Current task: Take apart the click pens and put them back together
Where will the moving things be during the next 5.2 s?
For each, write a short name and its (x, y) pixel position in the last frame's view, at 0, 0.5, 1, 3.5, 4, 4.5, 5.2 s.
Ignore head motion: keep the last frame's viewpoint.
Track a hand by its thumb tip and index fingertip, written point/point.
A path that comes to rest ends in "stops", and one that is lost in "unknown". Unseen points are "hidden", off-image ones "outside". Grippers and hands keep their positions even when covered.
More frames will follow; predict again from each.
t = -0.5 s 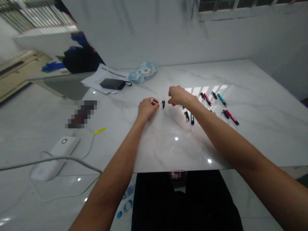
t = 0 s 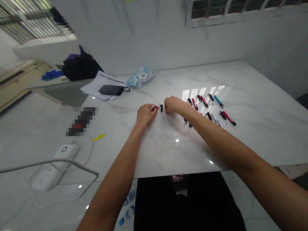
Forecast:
white pen barrel with black grip: (154, 107) (150, 103) (154, 99) hidden (170, 109) stops
left hand: (157, 109)/(158, 108) (151, 93)/(156, 96) (148, 91)/(146, 92) (158, 110)/(158, 108) (159, 109)/(158, 109) (160, 109)/(159, 108) (153, 105)/(152, 104)

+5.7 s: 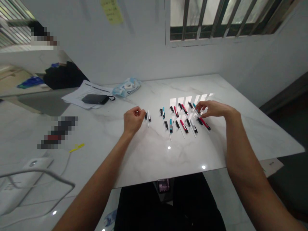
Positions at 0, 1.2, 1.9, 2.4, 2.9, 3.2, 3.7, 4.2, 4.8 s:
black upper pen section: (200, 121) (200, 121) (200, 121) (200, 121) (201, 121) (194, 109) (162, 118) (160, 118) (162, 121)
left hand: (143, 111)/(140, 117) (148, 112)/(145, 120) (149, 112)/(145, 120) (148, 112)/(145, 119) (149, 112)/(146, 120) (157, 113)/(151, 120) (169, 122)/(163, 119) (165, 119)/(166, 116) (169, 121)/(168, 120)
right hand: (201, 117)/(196, 111) (202, 123)/(195, 117) (203, 125)/(196, 119) (206, 125)/(198, 116) (205, 125)/(199, 118) (193, 116)/(194, 107) (172, 123)/(171, 116) (197, 118)/(196, 117) (168, 123)/(171, 119)

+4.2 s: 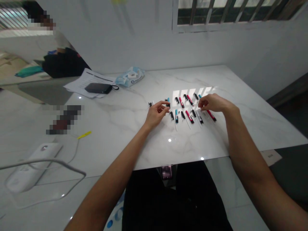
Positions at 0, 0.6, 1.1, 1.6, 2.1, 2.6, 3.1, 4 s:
right hand: (201, 109)/(200, 108) (173, 112)/(176, 108) (173, 111)/(176, 108) (173, 111)/(175, 108) (172, 110)/(175, 108) (173, 109)/(173, 108) (174, 108)/(176, 111) (173, 109)/(177, 115)

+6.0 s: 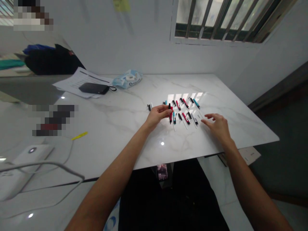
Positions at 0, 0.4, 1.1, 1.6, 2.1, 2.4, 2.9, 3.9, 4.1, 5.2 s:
black upper pen section: (169, 107) (169, 107) (171, 109) (172, 110) (172, 111) (172, 111) (174, 114) (171, 110) (172, 111) (169, 109)
red pen barrel with black grip: (171, 115) (170, 116) (168, 118) (167, 119) (168, 119) (169, 119) (169, 121) (167, 117) stops
thin white ink refill: (201, 117) (202, 117) (190, 111) (179, 119) (181, 120) (181, 120) (181, 121) (186, 110) (188, 108) hidden
left hand: (173, 111)/(171, 110) (173, 111)/(171, 109) (174, 114)/(172, 112) (175, 115)/(175, 112) (175, 115)/(174, 113) (175, 116)/(174, 113) (177, 119)/(176, 116) (173, 115)/(172, 111) (174, 116)/(174, 113) (172, 114)/(171, 111)
right hand: (203, 118)/(205, 117) (203, 118)/(203, 117) (190, 112)/(190, 111) (176, 111)/(175, 111) (176, 111)/(175, 111) (176, 112)/(175, 112) (175, 116)/(177, 116) (206, 115)/(204, 114) (189, 108)/(188, 108) (196, 117)/(195, 117)

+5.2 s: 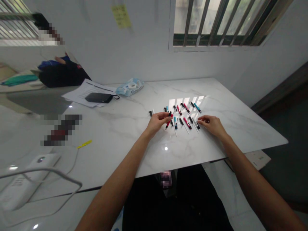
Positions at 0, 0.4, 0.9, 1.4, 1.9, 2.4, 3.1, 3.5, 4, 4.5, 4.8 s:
black upper pen section: (170, 114) (170, 114) (169, 112) (168, 113) (166, 115) (166, 116) (166, 116) (166, 116) (168, 112) (176, 105) (174, 108)
red pen barrel with black grip: (169, 122) (169, 122) (169, 121) (167, 123) (165, 125) (165, 125) (165, 124) (165, 124) (166, 125) (157, 114) (157, 115)
thin white ink refill: hidden hidden (193, 105) (174, 108) hidden hidden hidden hidden hidden hidden hidden
left hand: (173, 118)/(172, 116) (173, 118)/(172, 116) (172, 116)/(171, 115) (170, 117)/(170, 114) (169, 119)/(168, 116) (168, 120)/(169, 116) (168, 119)/(168, 116) (169, 119)/(169, 116) (169, 120)/(168, 116) (162, 115)/(162, 111) (161, 116)/(164, 112)
right hand: (198, 121)/(197, 121) (199, 121)/(199, 121) (194, 108)/(194, 107) (177, 103)/(178, 102) (177, 103)/(177, 100) (174, 107)/(173, 103) (174, 106)/(174, 103) (172, 109)/(171, 106) (170, 111)/(170, 109) (174, 105)/(174, 104) (172, 108)/(172, 108)

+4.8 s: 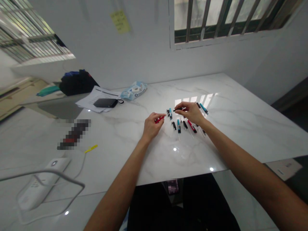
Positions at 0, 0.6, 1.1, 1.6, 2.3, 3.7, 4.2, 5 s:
black upper pen section: (177, 110) (172, 116) (172, 116) (174, 116) (174, 116) (175, 116) (195, 94) (203, 95)
red pen barrel with black grip: (159, 119) (162, 120) (163, 120) (164, 120) (164, 121) (164, 119) (184, 94) (209, 100)
right hand: (174, 111)/(174, 110) (171, 118)/(170, 116) (172, 118)/(172, 117) (173, 118)/(174, 117) (173, 118)/(176, 118) (175, 117)/(176, 119) (198, 96)/(196, 94) (218, 95)/(216, 96)

